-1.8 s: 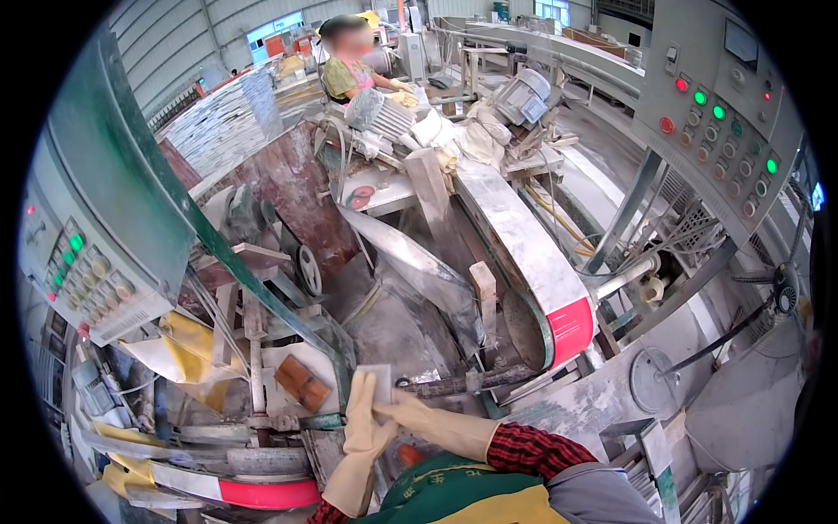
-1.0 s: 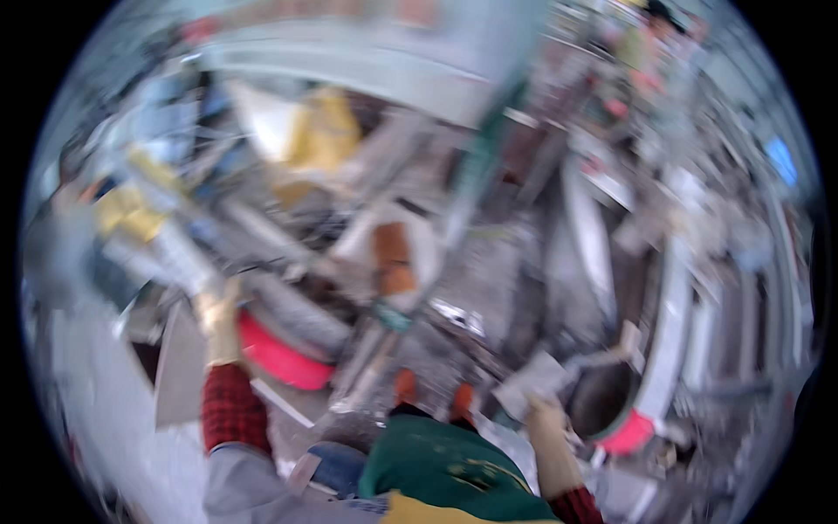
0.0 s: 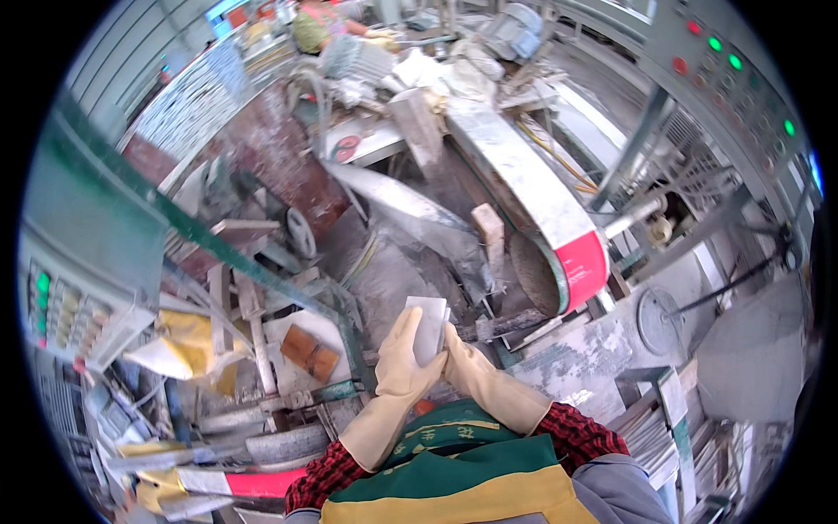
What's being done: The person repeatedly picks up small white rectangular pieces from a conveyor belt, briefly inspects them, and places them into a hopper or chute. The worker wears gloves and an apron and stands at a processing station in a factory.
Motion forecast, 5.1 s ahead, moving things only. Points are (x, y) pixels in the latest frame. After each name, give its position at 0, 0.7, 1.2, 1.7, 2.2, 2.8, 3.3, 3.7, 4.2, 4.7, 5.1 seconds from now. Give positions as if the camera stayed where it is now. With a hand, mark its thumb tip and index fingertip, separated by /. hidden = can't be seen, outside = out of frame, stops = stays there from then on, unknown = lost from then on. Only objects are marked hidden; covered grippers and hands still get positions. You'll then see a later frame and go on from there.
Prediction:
small white marble tile: (443, 327) hidden hidden (621, 320) (600, 334) hidden hidden hidden hidden hidden hidden
small white marble tile: (424, 327) (532, 326) (606, 344) (588, 343) (561, 330) (484, 315) (483, 307) (482, 313) (411, 341) (392, 358) (392, 356)
left hand: (442, 352)/(417, 312) (519, 356)/(529, 328) (560, 365)/(581, 320) (566, 367)/(563, 313) (544, 340)/(544, 332) (475, 320)/(488, 330) (479, 325)/(513, 340) (477, 337)/(516, 359) (396, 365)/(405, 349) (382, 386)/(394, 369) (376, 385)/(390, 364)
right hand: (440, 334)/(426, 334) (539, 326)/(535, 316) (633, 342)/(600, 304) (615, 341)/(580, 312) (615, 320)/(594, 299) (667, 406)/(692, 375) (661, 405)/(686, 369) (545, 326)/(534, 292) (415, 350)/(415, 303) (398, 329)/(392, 323) (409, 349)/(404, 322)

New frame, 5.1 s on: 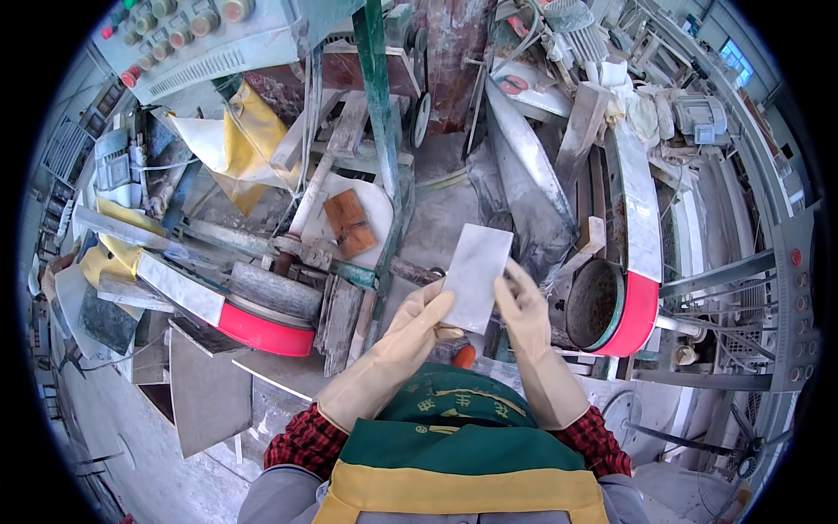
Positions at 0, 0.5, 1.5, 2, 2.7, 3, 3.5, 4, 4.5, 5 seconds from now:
small white marble tile: (477, 278) (469, 281) (503, 277) (436, 265) (227, 302) (201, 345) (197, 366) (189, 365) (177, 375) (180, 357)
small white marble tile: hidden hidden hidden hidden (192, 340) (206, 325) (224, 307) (259, 310) (291, 287) (277, 272)
left hand: (453, 294)/(468, 284) (457, 312)/(484, 307) (481, 293)/(501, 275) (418, 298)/(431, 274) (245, 335)/(235, 307) (217, 361)/(212, 348) (212, 376)/(206, 371) (207, 377)/(198, 369) (188, 391)/(182, 353) (189, 371)/(187, 339)
right hand: (493, 283)/(500, 257) (500, 290)/(529, 243) (517, 292)/(525, 251) (451, 280)/(452, 238) (232, 267)/(220, 257) (260, 307)/(241, 273) (258, 329)/(234, 293) (273, 327)/(256, 282) (306, 282)/(301, 272) (299, 257)/(295, 254)

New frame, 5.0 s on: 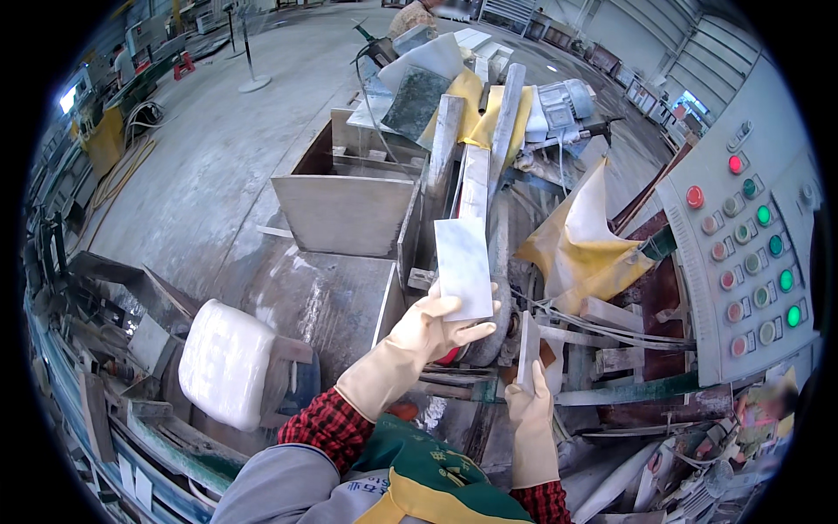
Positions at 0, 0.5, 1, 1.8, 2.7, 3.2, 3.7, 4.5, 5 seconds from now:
small white marble tile: (463, 269) (439, 273) (449, 267) (449, 275) (465, 237) (455, 242) (437, 254) (392, 285) (500, 379)
small white marble tile: (528, 351) (516, 359) (513, 366) (506, 366) outside outside hidden hidden hidden
small white marble tile: hidden hidden hidden hidden hidden hidden hidden (490, 406) outside
left hand: (458, 287)/(477, 274) (413, 268)/(456, 271) (446, 282)/(448, 265) (444, 286)/(454, 271) (443, 250)/(440, 270) (439, 247)/(440, 259) (440, 271)/(442, 282) (390, 292)/(412, 303) (491, 377)/(495, 402)
right hand: (537, 366)/(534, 355) (528, 370)/(523, 357) (525, 377)/(520, 365) (515, 383)/(517, 361) outside outside (535, 485)/(547, 479) (490, 414)/(493, 407) outside

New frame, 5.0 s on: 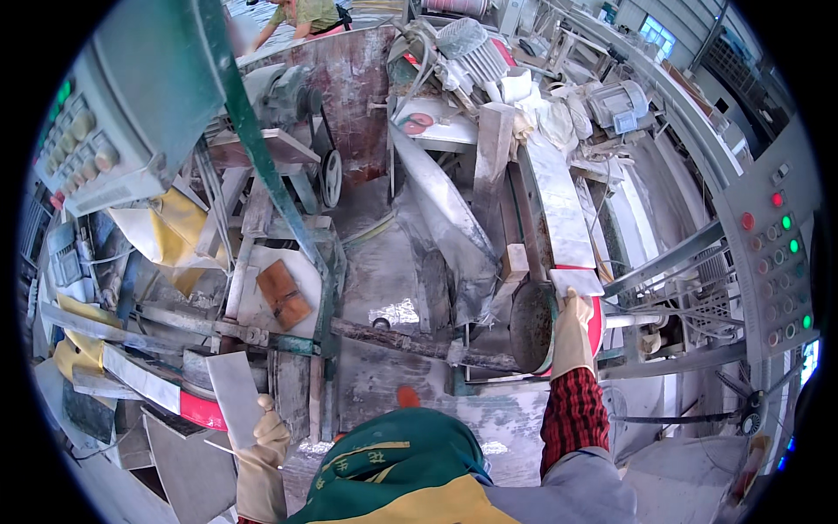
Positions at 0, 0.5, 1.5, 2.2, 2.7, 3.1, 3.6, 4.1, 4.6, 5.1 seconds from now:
small white marble tile: (237, 397) (259, 384) (195, 480) (184, 500) (191, 474) (214, 422) (275, 391) (262, 410) (204, 451) (207, 492)
small white marble tile: hidden hidden (170, 403) (176, 396) (257, 358) (513, 300) (576, 299) hidden hidden hidden
left hand: (238, 403)/(261, 400) (242, 368)/(276, 350) (195, 477)/(180, 467) (175, 515)/(174, 480) (191, 470)/(187, 441) (219, 409)/(233, 383) (274, 377)/(287, 347) (258, 381)/(270, 375) (193, 420)/(201, 417) (195, 468)/(177, 440)
right hand: (572, 287)/(580, 287) (578, 281)/(575, 297) (194, 414)/(172, 381) (199, 409)/(176, 378) (269, 375)/(268, 349) (519, 309)/(512, 303) (570, 303)/(578, 298) (578, 299)/(583, 291) (401, 302)/(396, 280) (221, 492)/(162, 456)

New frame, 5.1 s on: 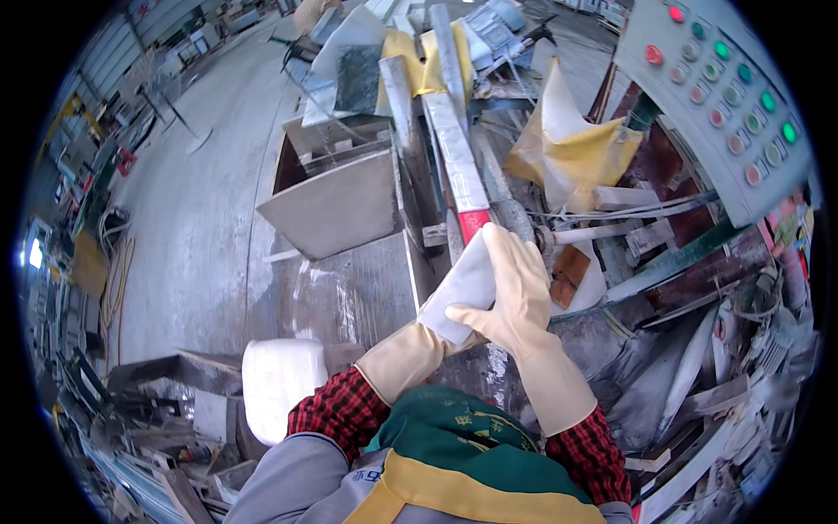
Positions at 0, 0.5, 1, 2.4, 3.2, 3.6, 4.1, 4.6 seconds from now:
small white marble tile: (463, 288) (440, 299) (424, 229) (384, 236) (403, 241) (377, 234) (395, 236) (487, 255)
left hand: (511, 279)/(522, 247) (483, 300)/(494, 269) (377, 253)/(409, 239) (372, 276)/(376, 253) (362, 280)/(372, 260) (361, 277)/(366, 259) (378, 278)/(384, 261) (498, 303)/(472, 248)
right hand: (464, 303)/(498, 228) (462, 261)/(464, 225) (454, 188)/(450, 168) (406, 247)/(415, 204) (414, 248)/(409, 216) (381, 246)/(377, 204) (397, 252)/(396, 204) (489, 265)/(488, 244)

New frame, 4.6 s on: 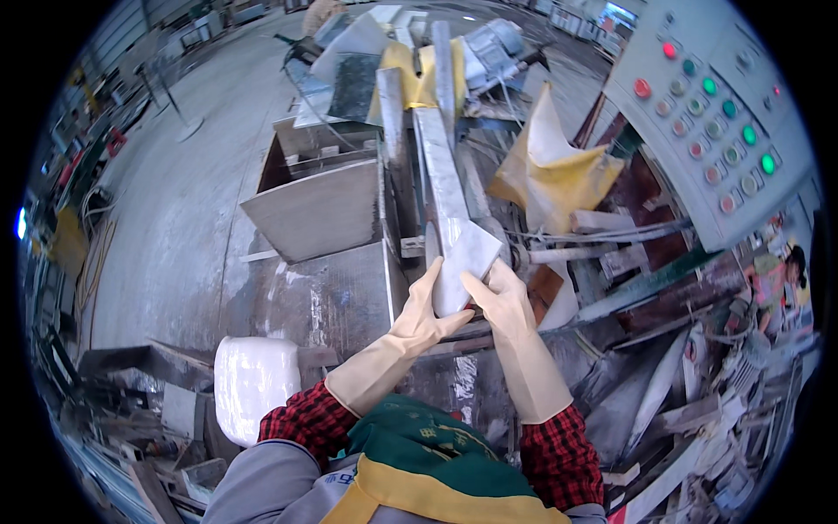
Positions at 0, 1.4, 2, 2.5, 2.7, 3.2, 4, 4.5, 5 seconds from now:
small white marble tile: (465, 267) (549, 391) outside hidden hidden hidden hidden hidden hidden
small white marble tile: hidden (491, 285) (535, 322) (545, 346) (544, 358) (536, 366) (611, 501) outside (608, 523)
small white marble tile: hidden hidden hidden hidden hidden hidden hidden (426, 224) (509, 290)
left hand: (473, 314)/(451, 260) (481, 302)/(495, 298) (527, 326)/(526, 323) (536, 353)/(530, 340) (505, 374)/(530, 349) (526, 355)/(531, 365) (459, 246)/(439, 209) (432, 246)/(430, 209) (489, 312)/(514, 281)
right hand: (466, 277)/(467, 256) (552, 402)/(553, 394) outside (613, 518)/(607, 520) (626, 480)/(629, 476) (555, 365)/(568, 352) (601, 501)/(609, 507) outside outside

